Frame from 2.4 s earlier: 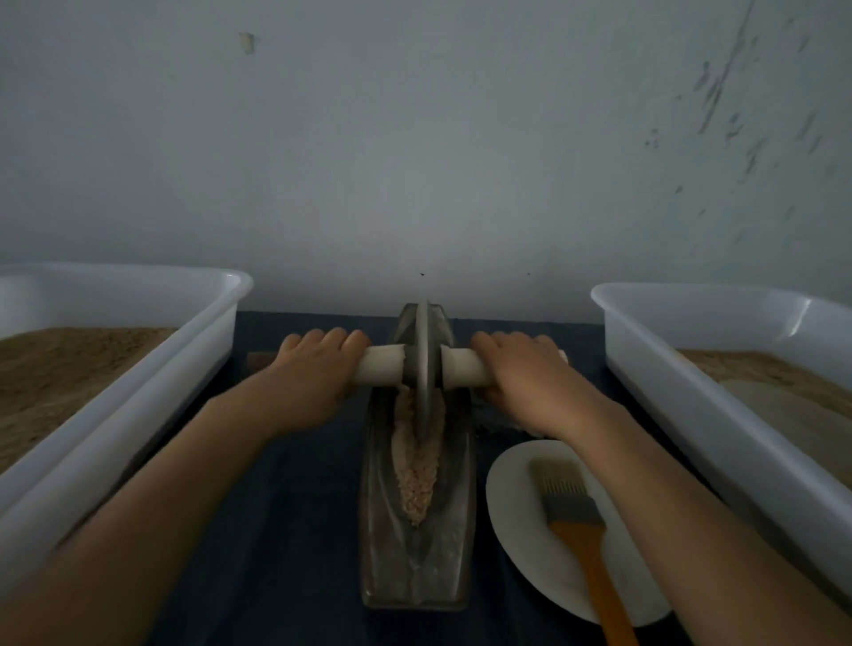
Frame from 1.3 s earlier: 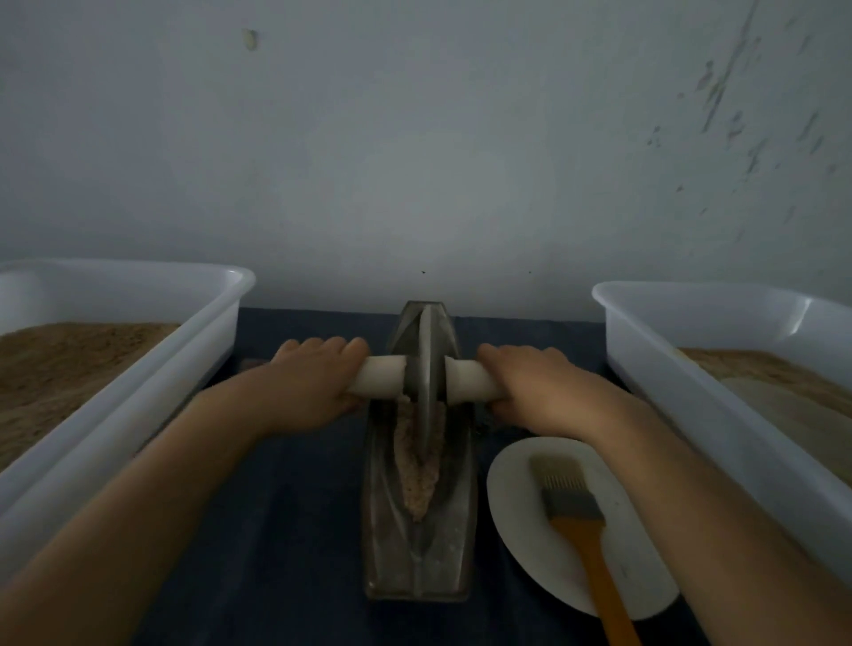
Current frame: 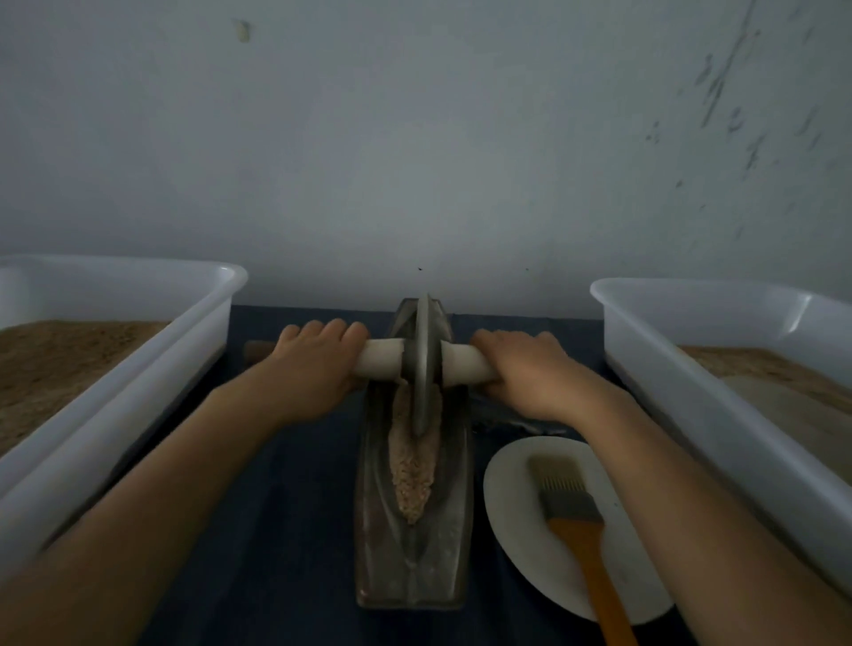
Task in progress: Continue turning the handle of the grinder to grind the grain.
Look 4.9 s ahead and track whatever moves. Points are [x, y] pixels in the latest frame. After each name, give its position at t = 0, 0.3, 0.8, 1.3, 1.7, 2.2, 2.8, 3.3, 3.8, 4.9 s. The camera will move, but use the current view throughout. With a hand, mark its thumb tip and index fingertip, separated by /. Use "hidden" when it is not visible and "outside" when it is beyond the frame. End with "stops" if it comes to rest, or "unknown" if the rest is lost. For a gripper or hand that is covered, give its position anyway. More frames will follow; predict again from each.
metal grinding wheel with white-wrapped handle: [423, 362] [424, 351] [418, 411] [423, 351] [421, 380] [419, 391] [420, 364] [418, 406] [425, 345] [423, 349]
left hand: [370, 373]/[366, 338] [367, 362]/[367, 327] [349, 448]/[356, 413] [364, 363]/[367, 327] [366, 396]/[365, 353] [358, 414]/[361, 382] [368, 376]/[365, 339] [349, 440]/[360, 410] [354, 364]/[367, 323] [367, 359]/[369, 323]
right hand: [473, 378]/[473, 355] [473, 367]/[468, 338] [483, 446]/[476, 414] [472, 366]/[468, 337] [475, 405]/[472, 377] [475, 425]/[473, 396] [470, 380]/[470, 356] [479, 449]/[477, 416] [473, 361]/[468, 332] [474, 363]/[467, 335]

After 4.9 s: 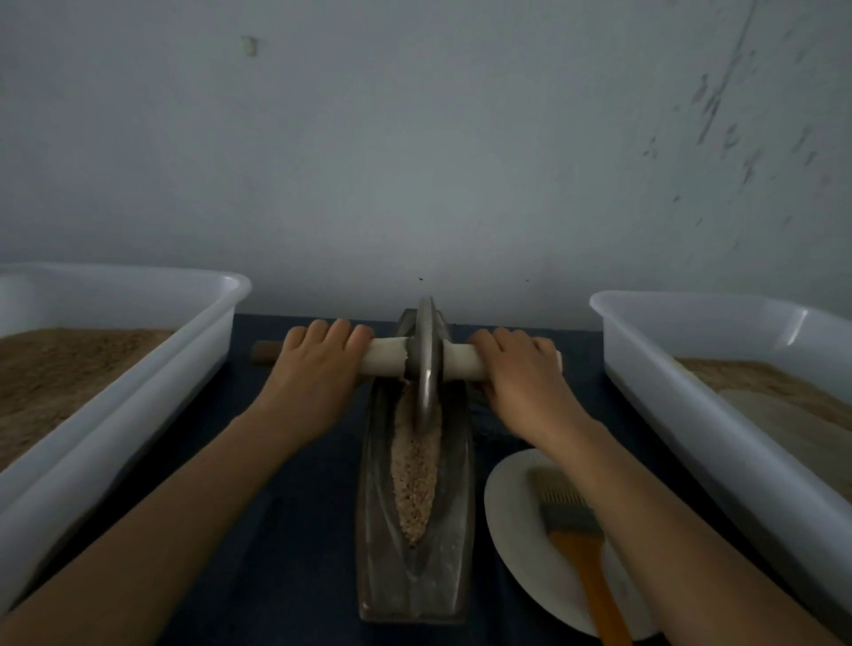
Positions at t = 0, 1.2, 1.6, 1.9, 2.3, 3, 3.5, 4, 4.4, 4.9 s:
metal grinding wheel with white-wrapped handle: [425, 360] [423, 354] [421, 395] [421, 428] [424, 366] [424, 432] [422, 368] [421, 398] [419, 417] [424, 361]
left hand: [369, 369]/[371, 333] [341, 380]/[354, 343] [366, 412]/[368, 377] [357, 470]/[356, 437] [375, 373]/[372, 337] [348, 459]/[350, 435] [368, 375]/[369, 342] [357, 418]/[365, 384] [344, 445]/[360, 417] [358, 373]/[367, 342]
right hand: [474, 374]/[468, 346] [475, 368]/[465, 338] [476, 417]/[475, 391] [490, 469]/[486, 442] [474, 378]/[471, 356] [492, 477]/[484, 443] [472, 380]/[467, 355] [480, 423]/[476, 396] [492, 449]/[483, 429] [476, 373]/[470, 348]

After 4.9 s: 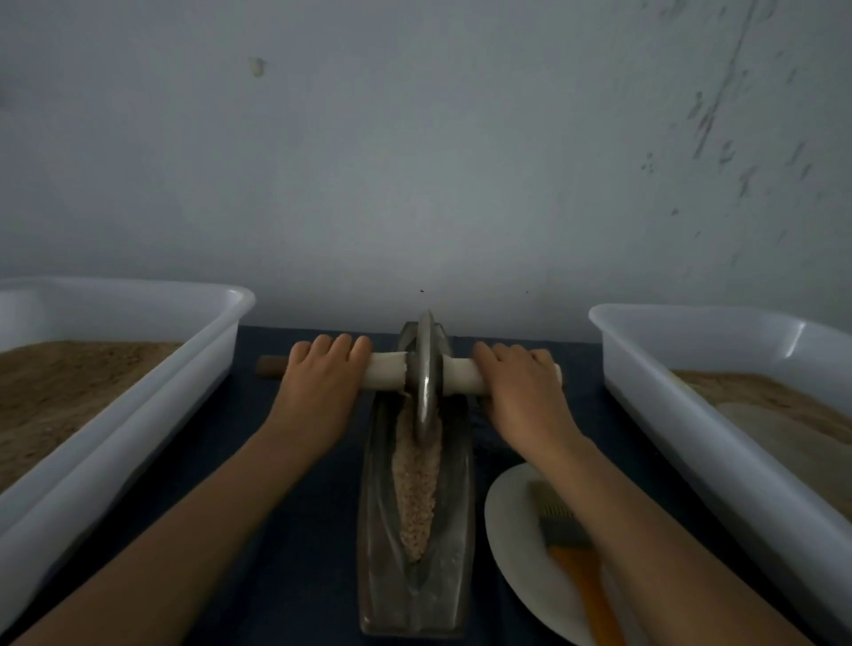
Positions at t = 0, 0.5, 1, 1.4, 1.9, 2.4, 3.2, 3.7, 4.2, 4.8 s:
metal grinding wheel with white-wrapped handle: [425, 374] [422, 445] [425, 373] [421, 409] [421, 414] [423, 385] [421, 383] [422, 421] [421, 398] [421, 413]
left hand: [360, 385]/[368, 355] [335, 478]/[352, 449] [368, 380]/[367, 348] [354, 427]/[359, 393] [351, 434]/[362, 406] [367, 386]/[360, 362] [360, 390]/[357, 365] [355, 438]/[361, 408] [363, 407]/[362, 384] [351, 436]/[358, 407]
right hand: [476, 386]/[470, 361] [492, 485]/[487, 464] [474, 383]/[473, 363] [476, 439]/[479, 417] [479, 444]/[476, 426] [470, 393]/[475, 382] [469, 384]/[469, 377] [479, 449]/[482, 434] [471, 415]/[475, 404] [477, 435]/[475, 417]

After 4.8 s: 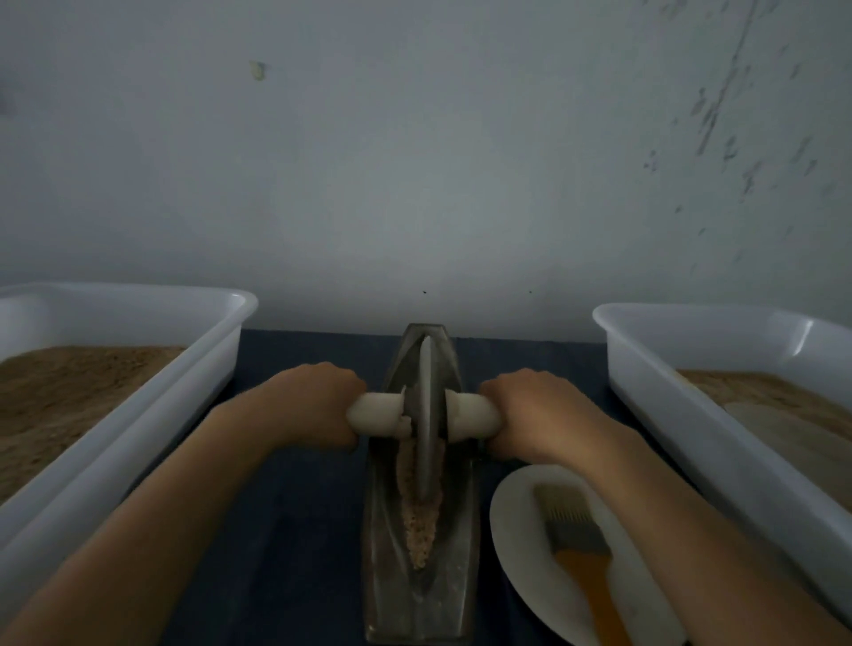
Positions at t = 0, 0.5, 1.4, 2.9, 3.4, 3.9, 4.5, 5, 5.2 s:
metal grinding wheel with white-wrapped handle: [425, 416] [429, 423] [428, 442] [425, 392] [424, 404] [423, 428] [429, 387] [422, 439] [426, 402]
left hand: [355, 439]/[362, 410] [350, 453]/[354, 440] [347, 469]/[356, 446] [364, 404]/[363, 377] [363, 420]/[363, 393] [349, 458]/[351, 436] [367, 395]/[364, 372] [334, 479]/[335, 468] [359, 424]/[361, 394]
right hand: [481, 438]/[479, 419] [489, 459]/[501, 453] [500, 477]/[502, 465] [472, 401]/[473, 393] [480, 422]/[480, 410] [487, 462]/[497, 447] [479, 399]/[480, 391] [492, 471]/[491, 456] [479, 428]/[477, 415]

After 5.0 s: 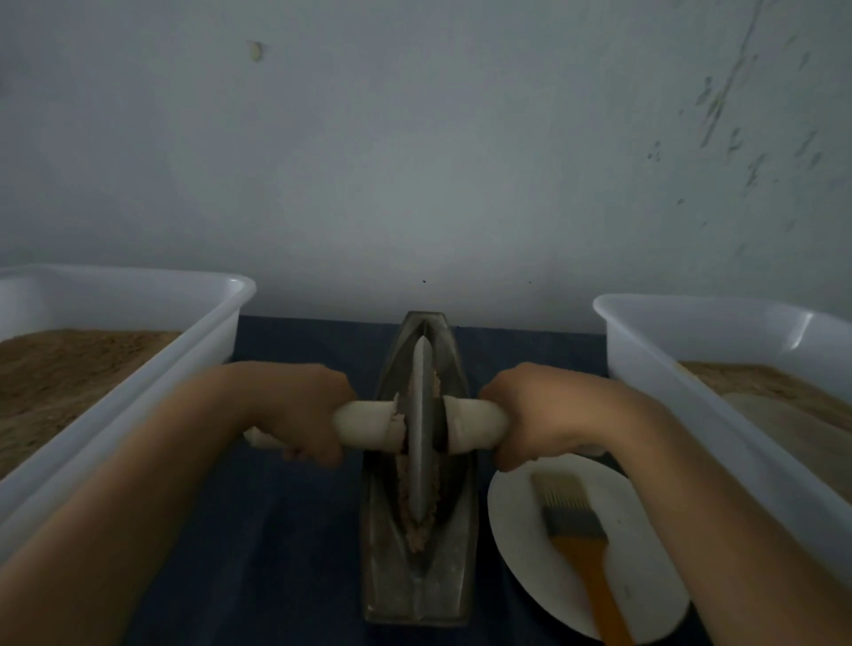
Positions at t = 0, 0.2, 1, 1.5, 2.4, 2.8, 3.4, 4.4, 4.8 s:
metal grinding wheel with white-wrapped handle: [421, 425] [425, 389] [426, 426] [427, 367] [426, 407] [426, 364] [422, 427] [424, 424] [426, 403]
left hand: [332, 464]/[333, 452] [358, 410]/[360, 381] [339, 455]/[342, 434] [370, 370]/[363, 348] [354, 433]/[357, 406] [372, 366]/[366, 345] [338, 459]/[335, 450] [338, 457]/[341, 438] [351, 432]/[353, 413]
right hand: [490, 457]/[490, 442] [478, 415]/[476, 402] [497, 465]/[499, 453] [475, 370]/[476, 367] [485, 442]/[484, 427] [474, 368]/[475, 355] [490, 461]/[490, 446] [487, 458]/[489, 441] [484, 431]/[479, 412]

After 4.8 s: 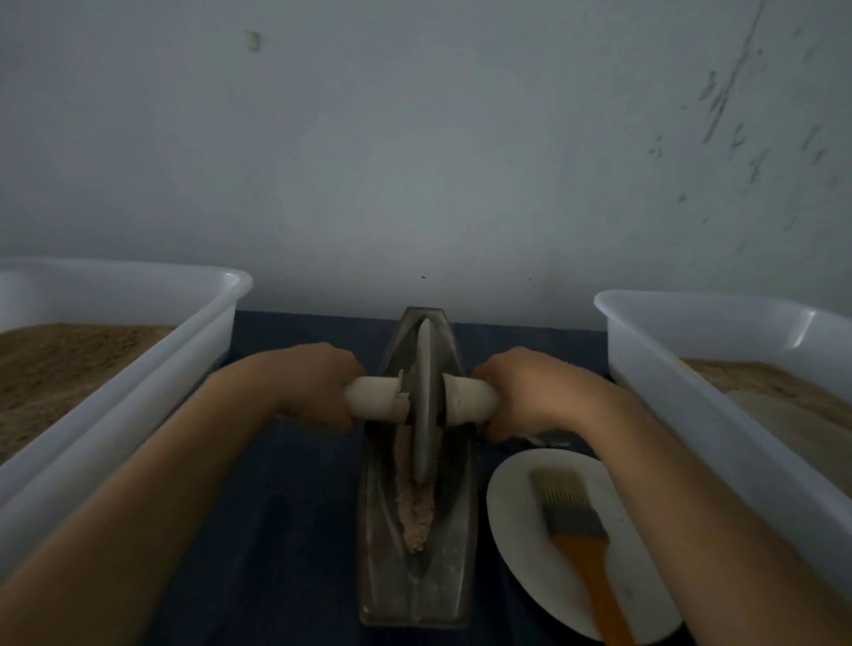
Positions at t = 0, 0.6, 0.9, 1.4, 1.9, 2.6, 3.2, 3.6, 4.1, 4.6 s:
metal grinding wheel with white-wrapped handle: [425, 400] [423, 389] [426, 431] [425, 361] [426, 419] [425, 354] [423, 426] [424, 368] [425, 408] [427, 391]
left hand: [348, 429]/[350, 409] [359, 408]/[362, 378] [330, 464]/[332, 445] [365, 364]/[361, 342] [344, 445]/[353, 414] [369, 355]/[363, 336] [333, 459]/[332, 446] [364, 372]/[361, 348] [348, 437]/[352, 407] [353, 417]/[357, 386]
right hand: [483, 429]/[478, 409] [483, 415]/[482, 401] [500, 474]/[501, 463] [474, 364]/[475, 359] [495, 457]/[493, 439] [476, 359]/[475, 347] [501, 464]/[500, 453] [476, 370]/[477, 366] [489, 442]/[493, 432] [482, 424]/[476, 404]

